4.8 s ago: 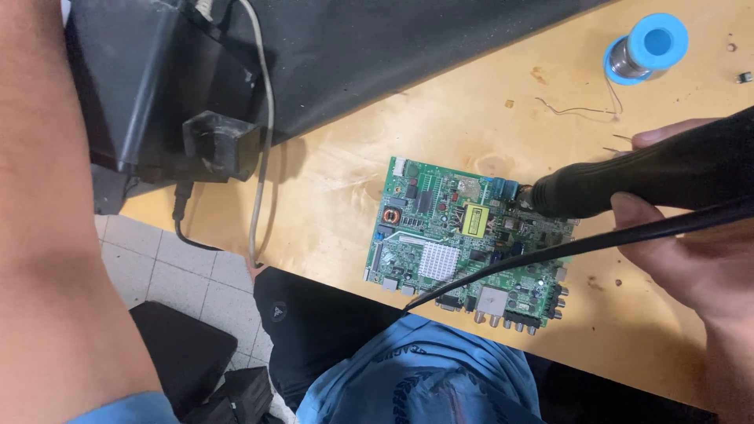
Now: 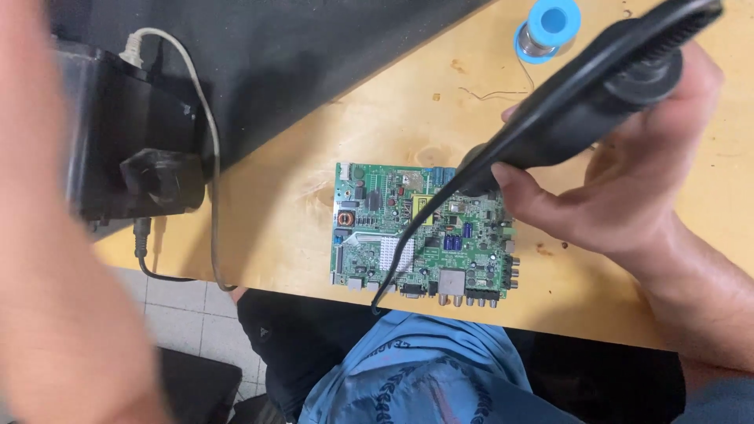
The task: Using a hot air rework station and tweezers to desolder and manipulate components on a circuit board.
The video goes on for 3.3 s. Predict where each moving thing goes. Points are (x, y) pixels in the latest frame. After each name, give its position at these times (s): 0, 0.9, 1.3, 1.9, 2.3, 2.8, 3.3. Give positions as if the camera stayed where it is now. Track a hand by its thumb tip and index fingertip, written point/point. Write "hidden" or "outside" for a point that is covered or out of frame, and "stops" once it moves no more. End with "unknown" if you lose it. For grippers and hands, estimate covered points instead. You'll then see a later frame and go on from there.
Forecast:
black hot air gun handpiece: (571, 113) (547, 143) (542, 144) (533, 146) (507, 151) (487, 149) (464, 154)
left hand: (72, 51)/(97, 18) (596, 191)/(566, 67) (584, 192)/(557, 72) (581, 192)/(547, 68) (553, 171)/(536, 82) (539, 177)/(521, 103) (531, 179)/(496, 142)
right hand: (498, 158)/(527, 112) (493, 177)/(549, 103) (486, 185)/(594, 79) (488, 185)/(575, 75) (499, 162)/(564, 82) (599, 86)/(621, 61) (530, 103)/(544, 60)

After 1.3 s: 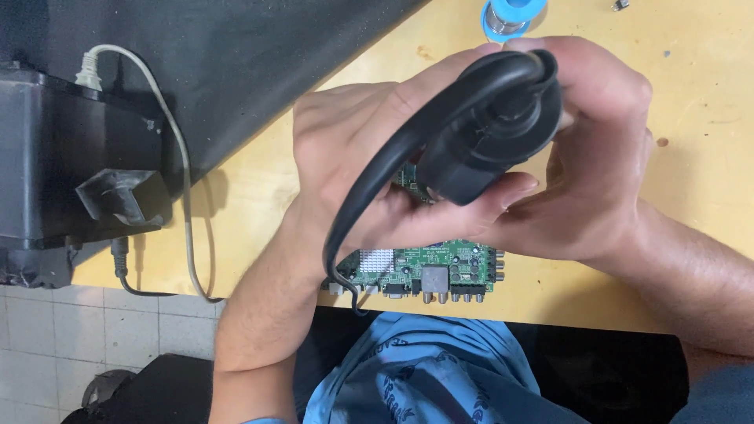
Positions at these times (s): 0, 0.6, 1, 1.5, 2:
black hot air gun handpiece: (485, 137) (480, 139) (452, 147) (434, 145) (413, 152)
left hand: (534, 185)/(483, 58) (536, 184)/(475, 55) (502, 165)/(470, 70) (491, 171)/(462, 93) (486, 174)/(447, 136)
right hand: (440, 183)/(532, 60) (445, 182)/(516, 57) (451, 157)/(501, 67) (570, 62)/(590, 33) (500, 87)/(511, 39)

